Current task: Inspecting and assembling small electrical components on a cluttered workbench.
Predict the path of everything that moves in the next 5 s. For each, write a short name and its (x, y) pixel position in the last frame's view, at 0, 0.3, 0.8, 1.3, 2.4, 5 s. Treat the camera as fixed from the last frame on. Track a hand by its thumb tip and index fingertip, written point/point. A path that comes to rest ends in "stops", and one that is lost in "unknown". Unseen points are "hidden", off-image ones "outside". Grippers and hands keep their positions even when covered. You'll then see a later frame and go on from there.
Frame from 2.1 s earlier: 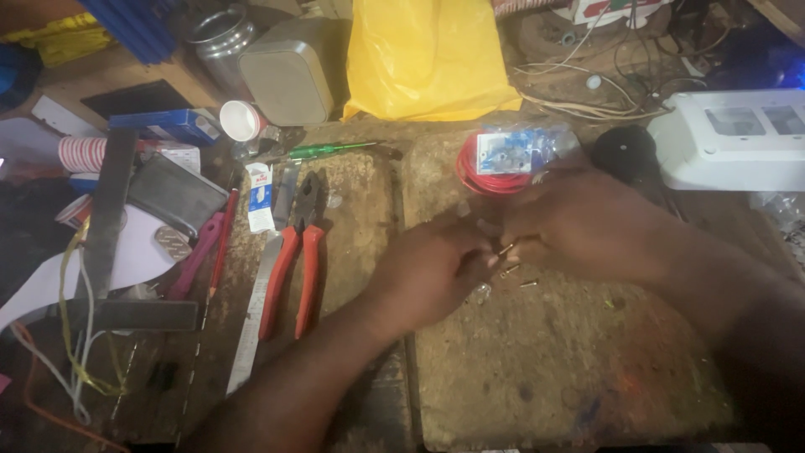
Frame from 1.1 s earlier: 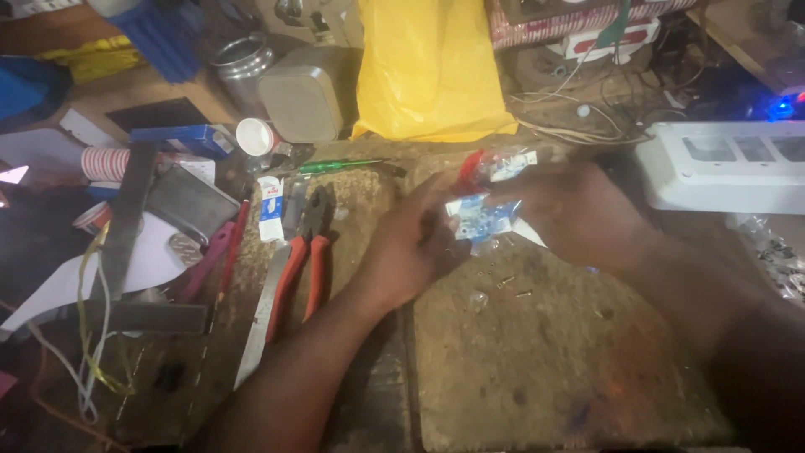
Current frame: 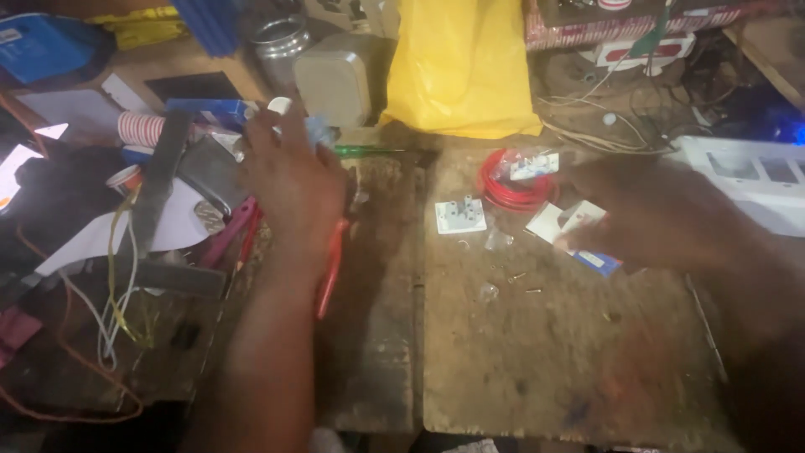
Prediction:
blue-printed clear plastic wrapper: (314, 132) (292, 165) (292, 165) (292, 165) (304, 105) hidden
blue and white switch carton: (575, 235) (574, 196) (526, 184) (519, 161) (556, 168) hidden
small blue and white carton: (298, 191) (298, 191) (298, 191) (298, 191) (319, 146) hidden
empty red and white carton: hidden hidden hidden (520, 209) (565, 206) hidden
left hand: (324, 147)/(315, 108) (430, 184)/(407, 141) (524, 253)/(506, 186) (507, 216)/(494, 205) (303, 154)/(297, 143) (214, 141)/(215, 136)
right hand: (569, 234)/(580, 203) (588, 220)/(577, 175) (524, 205)/(541, 132) (535, 189)/(553, 138) (577, 158)/(572, 131) (506, 221)/(495, 217)

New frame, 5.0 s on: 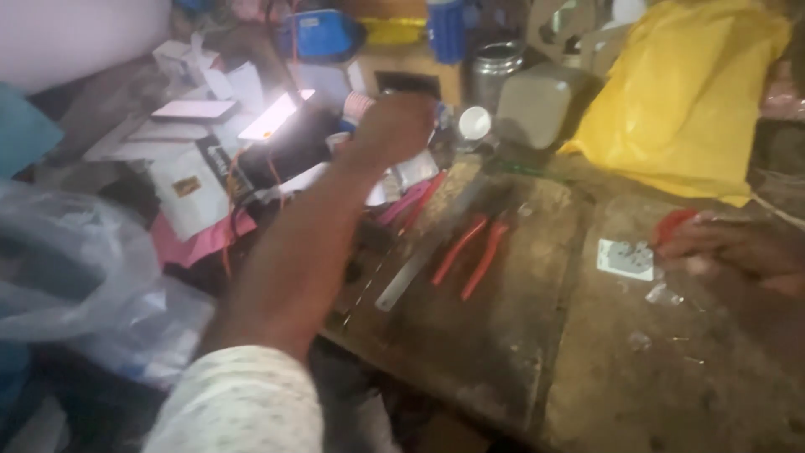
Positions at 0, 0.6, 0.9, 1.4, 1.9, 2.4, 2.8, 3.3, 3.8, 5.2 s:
red, white and blue socket box: hidden hidden (575, 155) (659, 268) (650, 270) (665, 277) (659, 290) (657, 292) (664, 284) hidden
left hand: (425, 117)/(426, 113) (445, 108)/(423, 84) (588, 169)/(608, 144) (652, 250)/(676, 229) (629, 255)/(660, 234) (673, 264)/(670, 243) (667, 267)/(672, 246) (677, 284)/(673, 255) (665, 238)/(683, 228) (653, 235)/(649, 240)
right hand: (690, 272)/(675, 265) (702, 277)/(700, 243) (731, 241)/(732, 202) (697, 280)/(714, 216) (708, 275)/(697, 225) (724, 278)/(702, 233) (710, 288)/(696, 244) (706, 300)/(686, 246) (713, 289)/(698, 235) (703, 284)/(694, 212)

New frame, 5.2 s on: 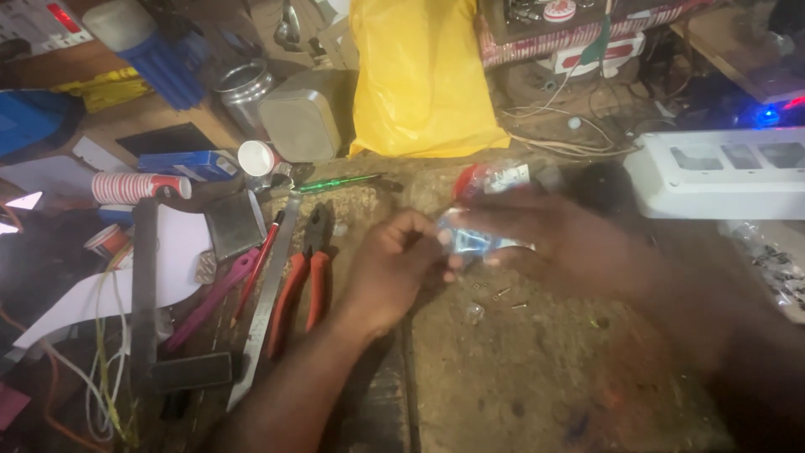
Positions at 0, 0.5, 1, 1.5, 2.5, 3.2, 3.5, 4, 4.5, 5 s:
socket in blue-printed plastic wrap: (475, 237) (509, 207) (503, 197) stops
small clear screw packet: hidden (455, 243) (464, 249) (470, 252) (457, 255) (452, 265) hidden hidden hidden (459, 261)
left hand: (441, 235)/(440, 241) (439, 236)/(442, 234) (459, 253)/(463, 250) (471, 259)/(469, 264) (440, 266)/(442, 266) (457, 281)/(441, 274) (438, 279)/(423, 279) (427, 270)/(421, 283) (410, 246)/(406, 252) (451, 278)/(456, 248)
right hand: (498, 260)/(457, 204) (527, 188)/(521, 182) (486, 247)/(473, 219) (481, 255)/(475, 255) (475, 265)/(478, 248) (476, 282)/(469, 259) (473, 286)/(463, 262) (474, 285)/(444, 240) (480, 293)/(465, 267) (479, 264)/(467, 249)

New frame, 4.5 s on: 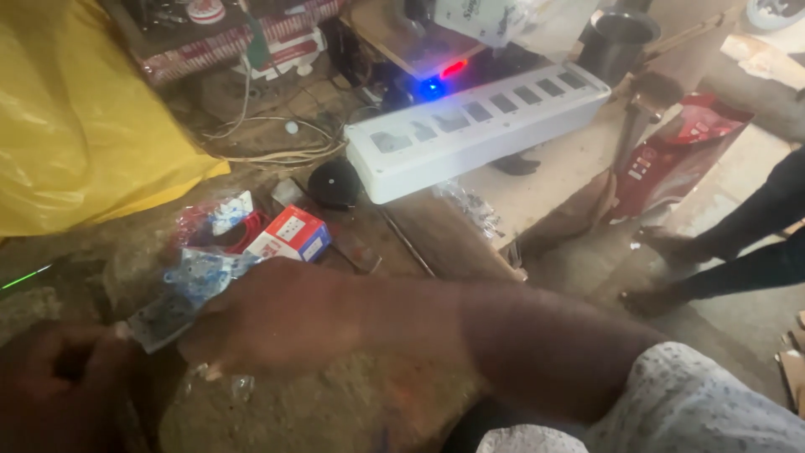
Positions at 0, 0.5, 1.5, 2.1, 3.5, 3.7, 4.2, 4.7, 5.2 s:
small clear screw packet: hidden (193, 346) (181, 345) (173, 339) (184, 338) (185, 337) (170, 343) (181, 336) (204, 345)
small brass screw: hidden hidden hidden hidden hidden hidden (204, 337) (212, 327) (221, 317)
left hand: (141, 341)/(141, 349) (198, 366)/(190, 328) (181, 369)/(184, 362) (175, 356)/(184, 352) (181, 380)/(182, 366) (180, 383)/(185, 372) (148, 365)/(144, 353) (172, 352)/(156, 329) (198, 360)/(191, 340)
right hand: (233, 372)/(203, 350) (213, 344)/(193, 331) (198, 354)/(189, 341) (192, 342)/(187, 342) (199, 350)/(204, 343) (199, 357)/(206, 350) (209, 355)/(220, 353) (225, 329)/(233, 334) (223, 332)/(240, 343)

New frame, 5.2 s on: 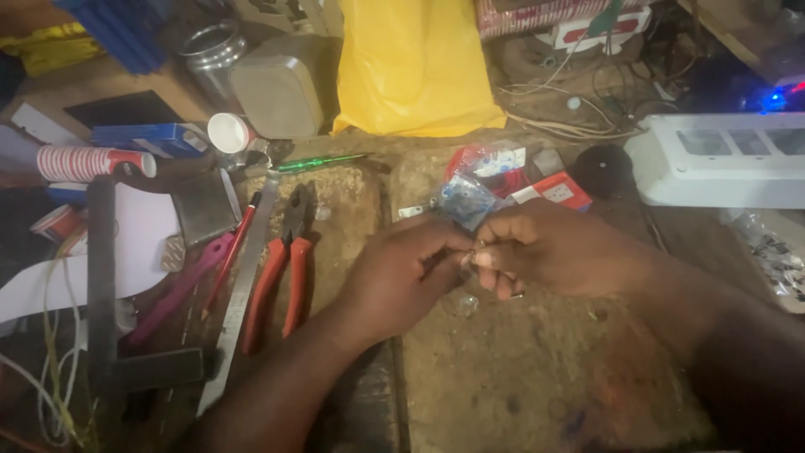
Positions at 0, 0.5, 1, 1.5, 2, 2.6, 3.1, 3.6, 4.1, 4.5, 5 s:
small clear screw packet: (467, 259) (465, 259) (464, 249) hidden hidden hidden hidden hidden hidden (467, 272) (463, 286)
small brass screw: (479, 244) (481, 241) (479, 240) (476, 241) (473, 242) (476, 245) (479, 242) (479, 243) (485, 248) (489, 253) (494, 268)
left hand: (467, 267)/(469, 250) (464, 268)/(459, 255) (466, 258)/(460, 252) (444, 256)/(451, 255) (430, 266)/(435, 268) (422, 261)/(430, 270) (423, 264)/(427, 268) (430, 266)/(432, 270) (451, 263)/(463, 272) (465, 267)/(460, 257) (455, 278)/(465, 262)
right hand: (479, 257)/(481, 272) (472, 249)/(473, 261) (473, 247)/(468, 254) (466, 258)/(463, 253) (474, 254)/(463, 252) (482, 260)/(468, 255) (481, 256)/(469, 251) (482, 260)/(470, 253) (479, 263)/(478, 254) (487, 261)/(486, 256) (497, 270)/(485, 266)

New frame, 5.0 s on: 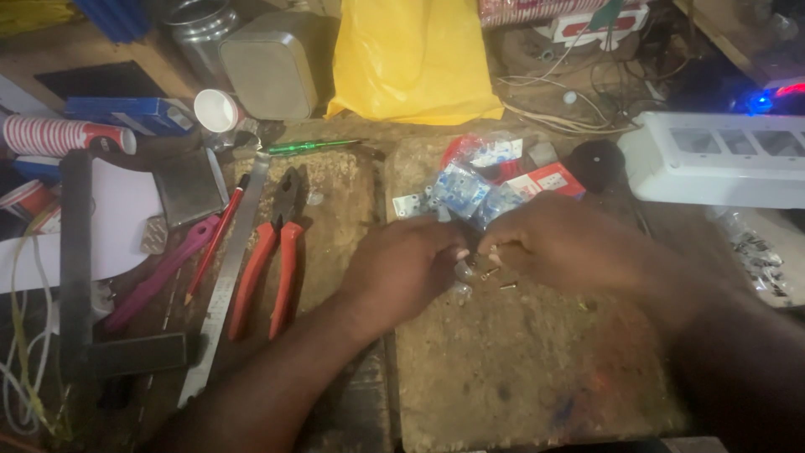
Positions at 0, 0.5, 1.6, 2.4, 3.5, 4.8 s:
small clear screw packet: (464, 268) hidden (487, 267) (487, 267) (487, 267) hidden
small brass screw: (493, 252) (491, 248) hidden (465, 232) (471, 235) (496, 250)
left hand: (456, 261)/(466, 245) (474, 266)/(479, 248) (435, 244)/(436, 252) (432, 242)/(434, 246) (420, 235)/(427, 250) (476, 245)/(466, 255)
right hand: (497, 254)/(484, 250) (495, 254)/(497, 251) (476, 254)/(471, 231) (472, 249)/(474, 232) (479, 247)/(473, 229) (505, 265)/(505, 246)

